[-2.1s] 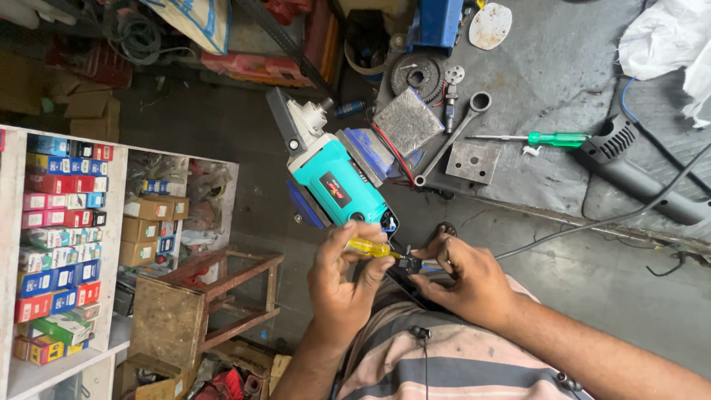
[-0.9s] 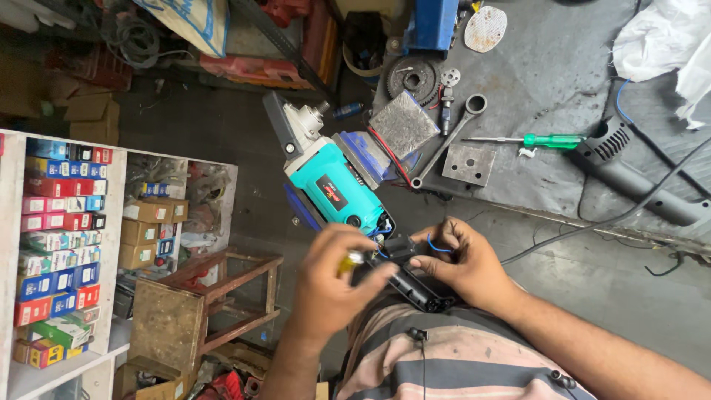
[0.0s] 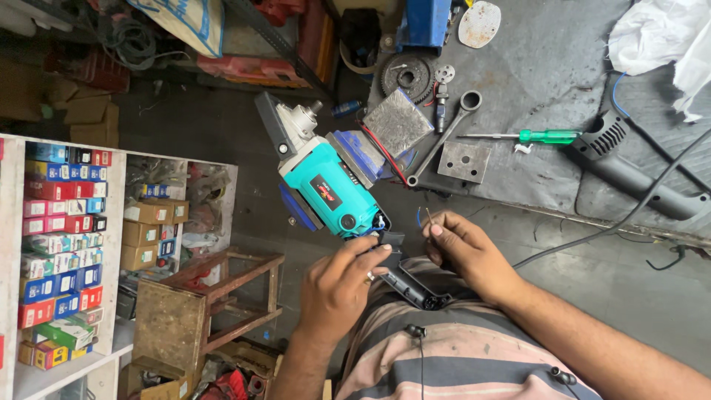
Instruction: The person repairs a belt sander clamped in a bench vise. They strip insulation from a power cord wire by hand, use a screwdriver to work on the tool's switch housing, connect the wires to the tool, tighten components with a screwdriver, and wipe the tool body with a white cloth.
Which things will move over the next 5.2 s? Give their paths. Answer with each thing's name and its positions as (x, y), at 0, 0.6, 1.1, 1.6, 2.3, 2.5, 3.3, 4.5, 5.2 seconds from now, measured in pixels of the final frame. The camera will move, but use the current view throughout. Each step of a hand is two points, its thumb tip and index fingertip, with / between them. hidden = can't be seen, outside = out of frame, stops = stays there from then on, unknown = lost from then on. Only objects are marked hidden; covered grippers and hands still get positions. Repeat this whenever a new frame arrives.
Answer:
yellow-handled screwdriver: (369, 276) (337, 270) (342, 271) (345, 268) (353, 272) (356, 275) (354, 285) (355, 261) (370, 258)
black trigger switch: (390, 244) (371, 255) (375, 257) (378, 256) (385, 258) (386, 257) (391, 260) (397, 265) (396, 266)
black power cord: (611, 229) (607, 230) (611, 235) (612, 235) (613, 235) (613, 234) (603, 225) (597, 227) (596, 227)
left hand: (374, 267)/(381, 248) (359, 271)/(358, 249) (368, 272)/(363, 252) (368, 269)/(364, 251) (380, 272)/(372, 256) (385, 274)/(375, 258) (373, 272)/(367, 265) (360, 270)/(325, 251) (371, 264)/(362, 241)
right hand: (435, 230)/(425, 236) (428, 254)/(418, 249) (416, 280)/(421, 272) (409, 275)/(418, 268) (410, 277)/(413, 264) (412, 272)/(414, 264) (401, 280)/(407, 251) stops

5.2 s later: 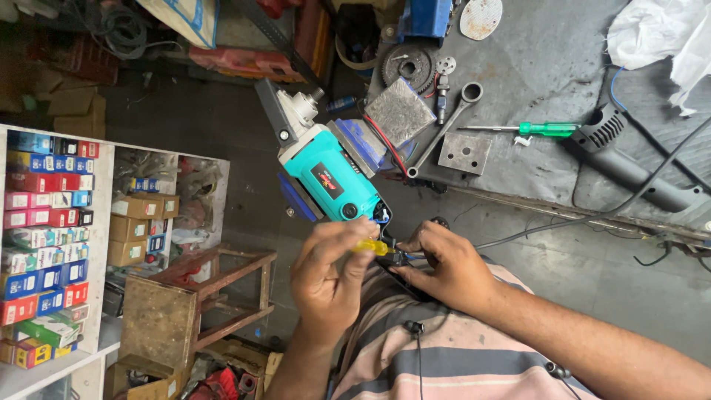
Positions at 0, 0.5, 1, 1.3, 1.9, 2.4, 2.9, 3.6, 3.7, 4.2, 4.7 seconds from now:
yellow-handled screwdriver: (372, 248) (383, 243) (388, 248) (384, 246) (380, 245) (383, 244) (379, 250) hidden hidden hidden (345, 249)
left hand: (373, 254)/(364, 231) (384, 258)/(386, 229) (384, 252)/(382, 234) (382, 252)/(378, 238) (376, 241)/(386, 227) (374, 238)/(385, 225) (371, 248)/(378, 234) (348, 259)/(362, 256) (347, 254)/(360, 255) (353, 254)/(363, 263) (356, 258)/(358, 231)

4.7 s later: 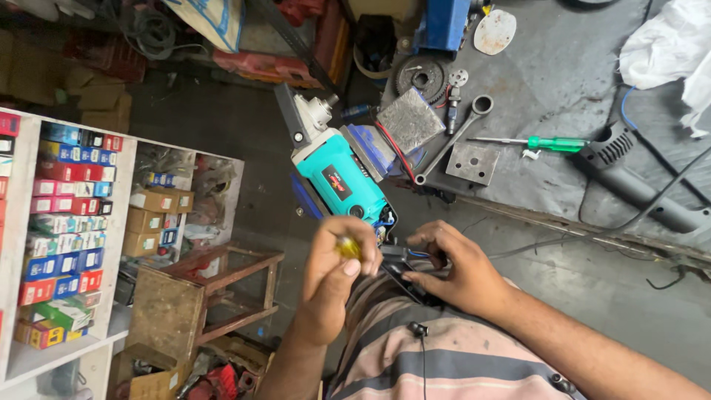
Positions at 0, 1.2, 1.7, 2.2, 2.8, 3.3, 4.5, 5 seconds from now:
yellow-handled screwdriver: (349, 249) (398, 263) (388, 256) hidden hidden hidden hidden hidden
black trigger switch: (394, 256) (412, 262) (407, 259) (402, 257) stops
black power cord: (598, 233) (595, 236) (595, 235) (601, 232) (605, 234) (609, 238) (612, 244) (610, 243)
left hand: (359, 259)/(362, 233) (408, 277)/(394, 246) (395, 263)/(392, 224) (399, 278)/(389, 239) (405, 273)/(394, 243) (402, 274)/(392, 248) (397, 277)/(403, 252) (397, 281)/(404, 257)
right hand: (401, 279)/(406, 239) (400, 271)/(406, 249) (401, 270)/(405, 247) (405, 270)/(428, 227) (425, 275)/(423, 260) (428, 275)/(427, 260) (423, 281)/(427, 267) (422, 280)/(425, 267)

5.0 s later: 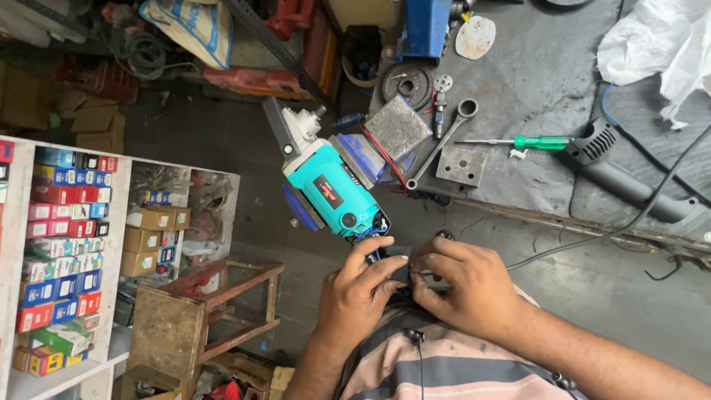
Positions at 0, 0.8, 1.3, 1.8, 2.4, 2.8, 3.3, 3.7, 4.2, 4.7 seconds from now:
yellow-handled screwdriver: hidden hidden hidden (340, 261) (393, 277) hidden hidden hidden hidden hidden
black trigger switch: (398, 264) (400, 264) (401, 264) (402, 262) (411, 275) (419, 277) hidden hidden hidden hidden
left hand: (395, 286)/(400, 261) (397, 282)/(403, 260) (394, 281)/(403, 259) (362, 275)/(339, 225) (398, 280)/(388, 266) (407, 279)/(406, 260) (407, 297)/(423, 274) (414, 289)/(431, 271) (412, 286)/(423, 268) (411, 278)/(429, 263)
right hand: (419, 283)/(421, 270) (421, 280)/(421, 272) (415, 285)/(426, 260) (407, 286)/(416, 257) (409, 286)/(423, 268) (409, 288)/(417, 267) (409, 294)/(413, 267) (404, 287)/(412, 264) (407, 284)/(413, 264) (405, 290)/(419, 271)

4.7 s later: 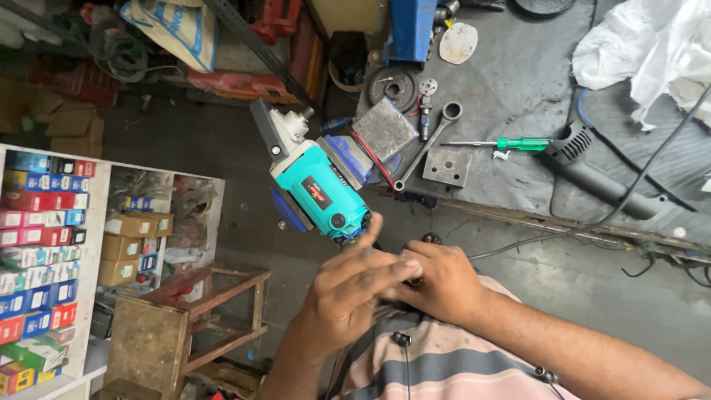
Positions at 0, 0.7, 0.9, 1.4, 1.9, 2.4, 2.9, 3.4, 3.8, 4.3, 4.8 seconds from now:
yellow-handled screwdriver: hidden hidden hidden (325, 299) (353, 287) (353, 287) (348, 293) (353, 295) (357, 301) (353, 296) (348, 286)
black trigger switch: hidden hidden (407, 271) (387, 272) (386, 282) (384, 275) (377, 279) (389, 283) (397, 284) (392, 282) (385, 278)
black power cord: (575, 230) (573, 233) (572, 231) (557, 243) (538, 239) (526, 235) (523, 231) (514, 236) stops
left hand: (399, 277)/(417, 261) (387, 305)/(402, 303) (365, 287)/(373, 276) (344, 303)/(342, 295) (374, 299)/(366, 306) (379, 288)/(373, 301) (374, 307)/(362, 313) (366, 311)/(376, 312) (363, 315)/(388, 310) (359, 311)/(389, 307) (366, 305)/(370, 303)
right hand: (393, 290)/(407, 271) (390, 289)/(391, 266) (387, 285)/(395, 258) (388, 291)/(401, 251) (379, 301)/(400, 263) (368, 303)/(395, 258) (374, 308)/(390, 261) (390, 309)/(403, 262) (391, 309)/(408, 267) (383, 304)/(405, 265) (375, 298)/(396, 264)

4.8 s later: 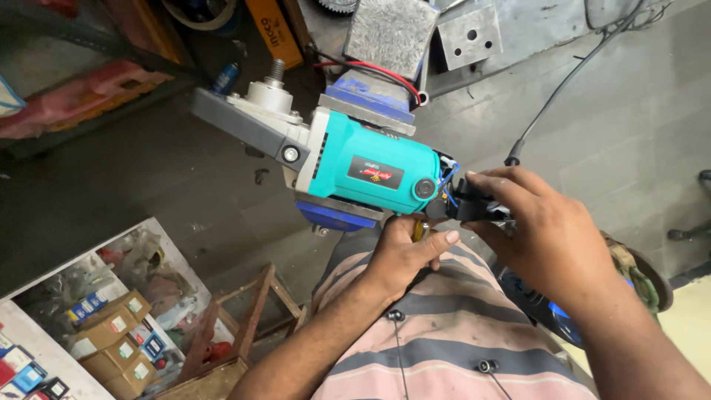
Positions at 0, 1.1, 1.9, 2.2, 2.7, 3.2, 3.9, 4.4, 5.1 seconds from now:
yellow-handled screwdriver: (419, 232) (409, 222) (407, 222) (403, 228) (408, 231) (424, 286) (428, 165) (424, 183) (312, 285)
black trigger switch: (472, 202) (463, 202) (468, 201) (471, 202) (467, 202) (467, 202) (446, 202) (441, 204) (448, 197)
black power cord: (567, 80) (579, 71) (585, 67) stops
left hand: (454, 237)/(450, 232) (447, 215)/(432, 210) (444, 213)/(434, 206) (438, 217)/(427, 209) (426, 233)/(423, 208) (428, 283)/(413, 271) (405, 167)/(403, 166) (404, 182)/(402, 173) (352, 308)/(329, 300)
right hand: (474, 227)/(473, 181) (458, 222)/(458, 181) (452, 237)/(459, 161) (443, 239)/(446, 159) (494, 193)/(486, 167) (484, 222)/(498, 167) (434, 219)/(452, 184) (433, 228)/(442, 177) (448, 241)/(425, 141)

